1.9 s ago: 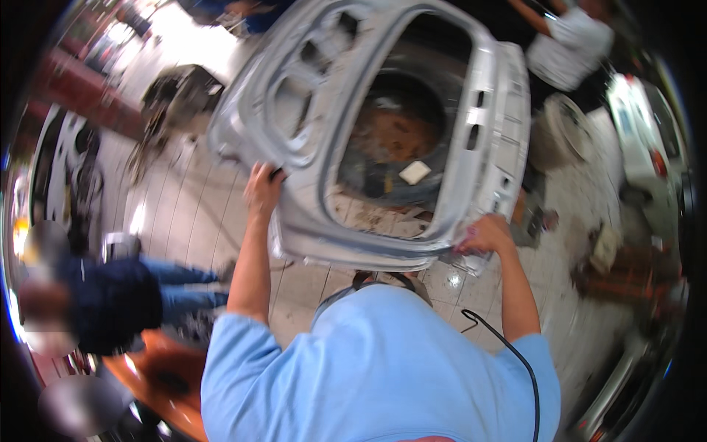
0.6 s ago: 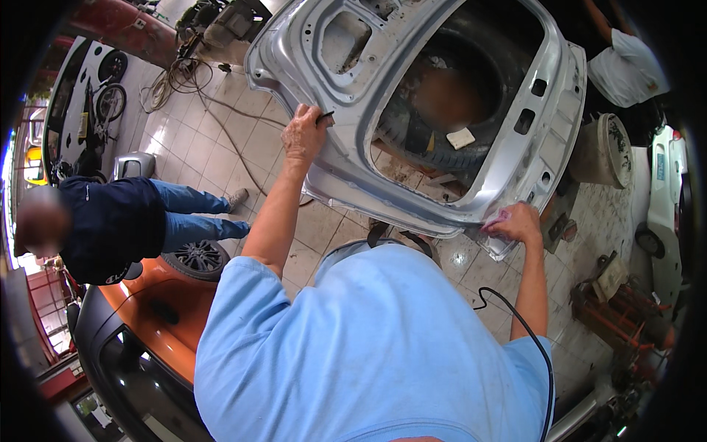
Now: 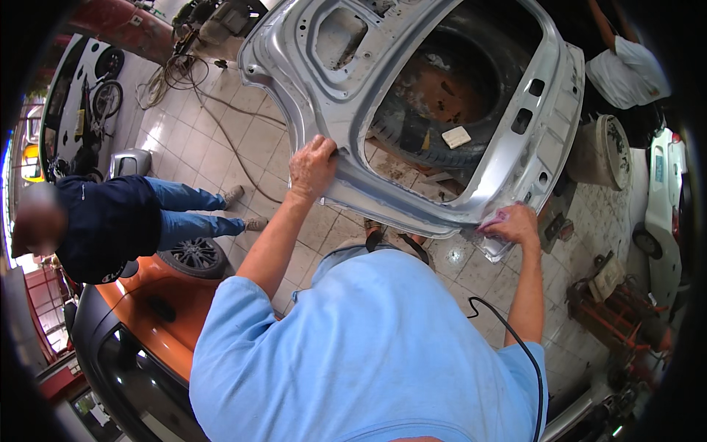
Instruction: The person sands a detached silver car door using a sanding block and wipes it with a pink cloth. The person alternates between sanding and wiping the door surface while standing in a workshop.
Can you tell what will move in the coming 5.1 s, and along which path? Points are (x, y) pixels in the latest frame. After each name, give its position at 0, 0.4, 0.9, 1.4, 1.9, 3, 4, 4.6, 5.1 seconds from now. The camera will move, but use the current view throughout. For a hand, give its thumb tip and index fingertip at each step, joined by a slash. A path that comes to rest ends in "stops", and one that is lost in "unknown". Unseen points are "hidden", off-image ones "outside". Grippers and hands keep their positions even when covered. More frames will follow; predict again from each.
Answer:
pink cloth: (493, 222) (493, 222) (439, 154) (299, 132) (412, 220) (505, 215) (529, 190) (519, 188) (521, 185)
black flat scraper: (335, 151) (361, 177) (358, 188) (330, 240) (361, 199) (507, 188) (531, 162) (522, 162) (532, 163)
yellow and black sanding block: (424, 140) (424, 140) (424, 140) (424, 140) (424, 140) (424, 140) (351, 159) (387, 188) (342, 172)
left hand: (336, 140)/(326, 136) (357, 178)/(355, 171) (370, 194)/(360, 186) (344, 245)/(335, 238) (346, 193)/(357, 192) (398, 123)/(388, 117) (390, 165)/(377, 150) (413, 196)/(400, 176) (364, 183)/(362, 162)
right hand: (488, 231)/(501, 220) (489, 231)/(500, 221) (438, 161)/(442, 152) (309, 139)/(312, 111) (421, 222)/(412, 197) (510, 198)/(512, 197) (535, 169)/(532, 169) (524, 168)/(528, 169) (533, 167)/(534, 170)

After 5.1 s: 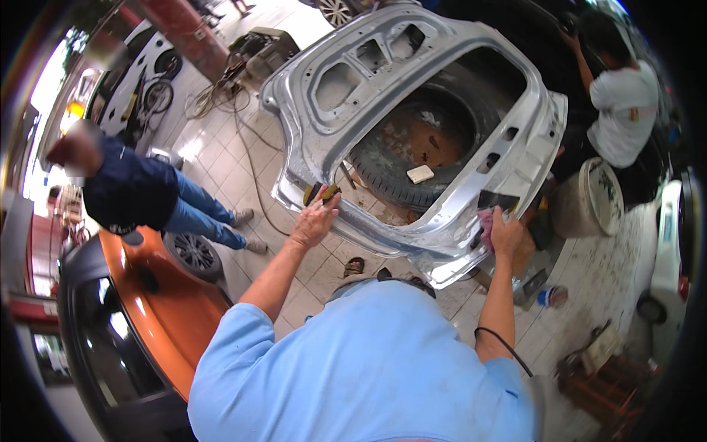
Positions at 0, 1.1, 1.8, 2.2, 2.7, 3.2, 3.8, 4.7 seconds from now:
pink cloth: (486, 225) (510, 230) (504, 236) (498, 237) (499, 235) (497, 237) (515, 236) (488, 230)
black flat scraper: (498, 203) (519, 206) (513, 211) (512, 213) (513, 213) (512, 214) (519, 210) (497, 203)
yellow and black sanding block: (320, 194) (311, 145) (317, 176) (308, 162) (315, 159) (307, 132) (325, 157) (365, 212)
left hand: (334, 205)/(337, 188) (335, 159)/(319, 139) (333, 205)/(328, 171) (315, 180)/(321, 162) (310, 170)/(327, 161) (308, 154)/(324, 137) (322, 169)/(332, 153) (375, 232)/(382, 212)
right hand: (497, 206)/(502, 212) (516, 207)/(526, 219) (514, 218)/(520, 229) (510, 218)/(520, 228) (510, 219)/(520, 228) (510, 219)/(520, 229) (522, 211)/(528, 223) (497, 214)/(508, 218)

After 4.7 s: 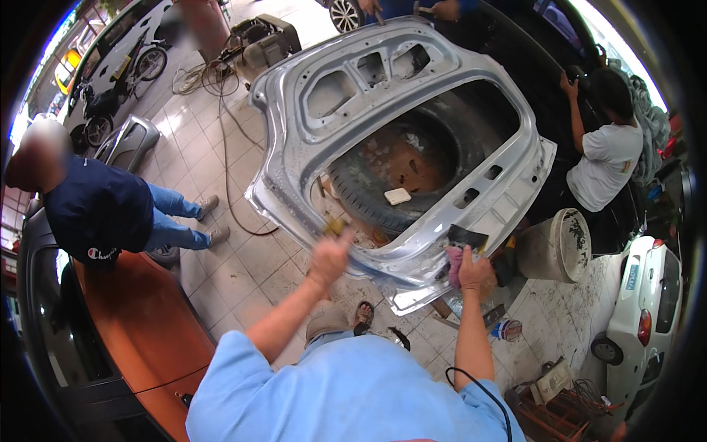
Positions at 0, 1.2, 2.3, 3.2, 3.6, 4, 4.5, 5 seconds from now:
pink cloth: (454, 263) (445, 257) (455, 263) (464, 266) (467, 270) stops
black flat scraper: (467, 238) (457, 232) (466, 237) (474, 238) (479, 245) stops
yellow and black sanding block: (335, 228) (335, 230) (338, 232) (299, 194) (272, 160) (277, 151) (277, 151) (284, 137)
left hand: (342, 249)/(351, 230) (349, 254)/(358, 238) (337, 244)/(348, 224) (307, 202)/(309, 180) (302, 168)/(283, 151) (306, 164)/(286, 143) (306, 161)/(287, 137) (299, 154)/(294, 136)
right hand: (467, 248)/(476, 254) (455, 242)/(461, 253) (464, 245)/(473, 249) (473, 243)/(478, 251) (478, 249)/(485, 260) stops

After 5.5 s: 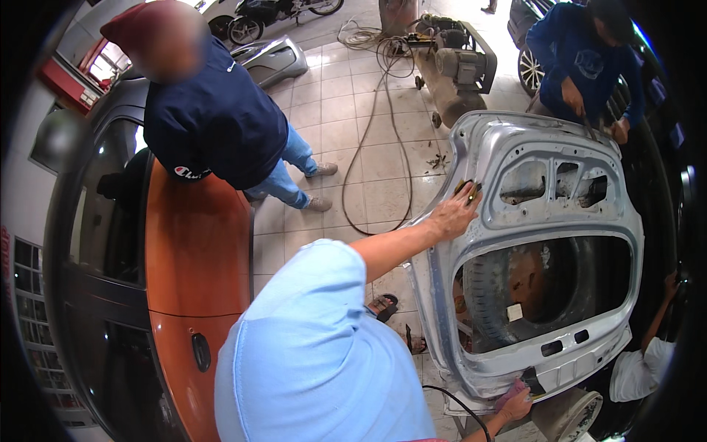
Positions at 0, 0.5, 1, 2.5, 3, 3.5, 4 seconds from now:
pink cloth: (509, 396) (510, 395) (506, 391) (506, 390) (506, 391) (492, 397) (451, 405)
black flat scraper: (532, 381) (529, 378) (532, 378) (532, 378) (531, 381) (518, 379) (478, 384)
yellow and black sanding block: (467, 190) (452, 223) (442, 244) (455, 217) (439, 283) (478, 348) (469, 383)
left hand: (471, 223)/(475, 202) (446, 260)/(454, 252) (432, 282)/(443, 274) (452, 246)/(463, 229) (424, 302)/(449, 291) (464, 370)/(480, 355) (471, 400)/(473, 387)
right hand: (529, 388)/(526, 396) (524, 384)/(523, 392) (526, 384)/(523, 392) (527, 383)/(523, 393) (526, 385)/(525, 393) (513, 389)/(512, 387) (469, 387)/(469, 382)

